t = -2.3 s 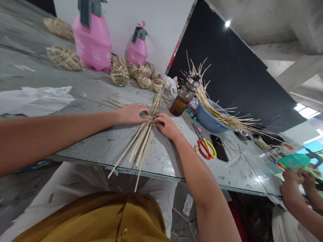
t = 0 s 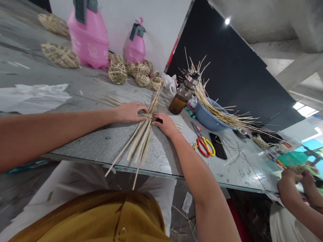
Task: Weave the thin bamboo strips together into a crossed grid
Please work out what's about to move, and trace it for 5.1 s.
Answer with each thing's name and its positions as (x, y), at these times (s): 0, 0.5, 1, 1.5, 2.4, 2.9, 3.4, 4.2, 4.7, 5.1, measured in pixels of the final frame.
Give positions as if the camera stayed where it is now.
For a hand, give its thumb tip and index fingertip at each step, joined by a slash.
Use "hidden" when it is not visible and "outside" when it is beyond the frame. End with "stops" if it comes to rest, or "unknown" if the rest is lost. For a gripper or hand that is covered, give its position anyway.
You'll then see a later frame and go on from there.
left hand: (146, 119)/(147, 115) (146, 119)/(147, 114) (147, 119)/(148, 114) (147, 119)/(148, 116) (145, 120)/(147, 124) (147, 120)/(149, 124) (149, 121)/(149, 125) (148, 120)/(148, 125) (145, 121)/(150, 123) (141, 124)/(149, 124)
right hand: (150, 124)/(150, 121) (150, 124)/(151, 120) (154, 122)/(148, 121) (152, 122)/(148, 122) (155, 123)/(147, 126) (154, 124)/(147, 127) (154, 124)/(147, 127) (154, 124)/(147, 128) (156, 125)/(146, 128) (157, 124)/(148, 126)

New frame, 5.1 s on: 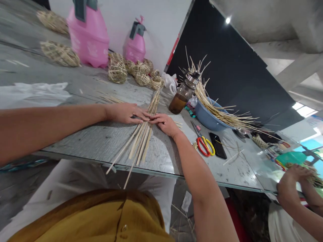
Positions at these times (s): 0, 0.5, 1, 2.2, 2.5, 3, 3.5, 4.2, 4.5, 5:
clear tea bottle with metal lid: (183, 94) (183, 94) (183, 94) (172, 79) (161, 83) stops
left hand: (142, 123)/(149, 123) (147, 120)/(148, 119) (150, 121)/(154, 118) (148, 119)/(153, 122) (148, 120)/(154, 122) (145, 116)/(152, 114) (143, 117)/(150, 114) (146, 122)/(147, 123) (146, 122)/(151, 114) (143, 122)/(146, 112)
right hand: (158, 123)/(148, 125) (158, 123)/(147, 126) (158, 122)/(151, 123) (166, 76)/(177, 76) (153, 83)/(167, 81) (161, 108)/(161, 104) (153, 124)/(149, 119) (147, 118)/(151, 106) (143, 121)/(149, 112) (155, 119)/(159, 114)

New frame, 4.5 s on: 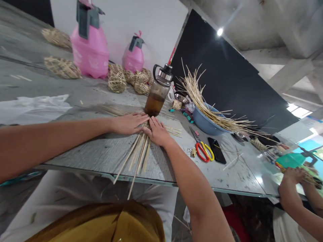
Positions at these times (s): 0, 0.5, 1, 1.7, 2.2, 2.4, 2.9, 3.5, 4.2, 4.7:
left hand: (144, 130)/(150, 121) (142, 129)/(145, 119) (145, 126)/(150, 119) (142, 126)/(142, 114) (141, 124)/(139, 113) (143, 123)/(142, 115) (145, 125)/(148, 119) (146, 124)/(148, 118) (144, 125)/(144, 114) (144, 125)/(147, 119)
right hand: (142, 129)/(147, 120) (153, 126)/(157, 121) (143, 125)/(147, 116) (150, 128)/(154, 121) (154, 124)/(158, 118) (146, 128)/(151, 119) (147, 127)/(150, 118) (147, 129)/(150, 120) (157, 125)/(160, 120) (155, 127)/(150, 122)

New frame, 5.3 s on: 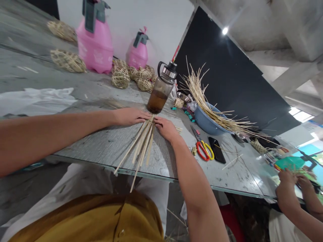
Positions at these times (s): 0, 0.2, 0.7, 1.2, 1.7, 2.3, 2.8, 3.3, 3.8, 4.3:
left hand: (146, 122)/(154, 122) (145, 121)/(151, 123) (145, 121)/(153, 120) (145, 121)/(151, 122) (140, 129)/(150, 124) (142, 127)/(151, 123) (142, 126)/(150, 124) (143, 121)/(148, 121) stops

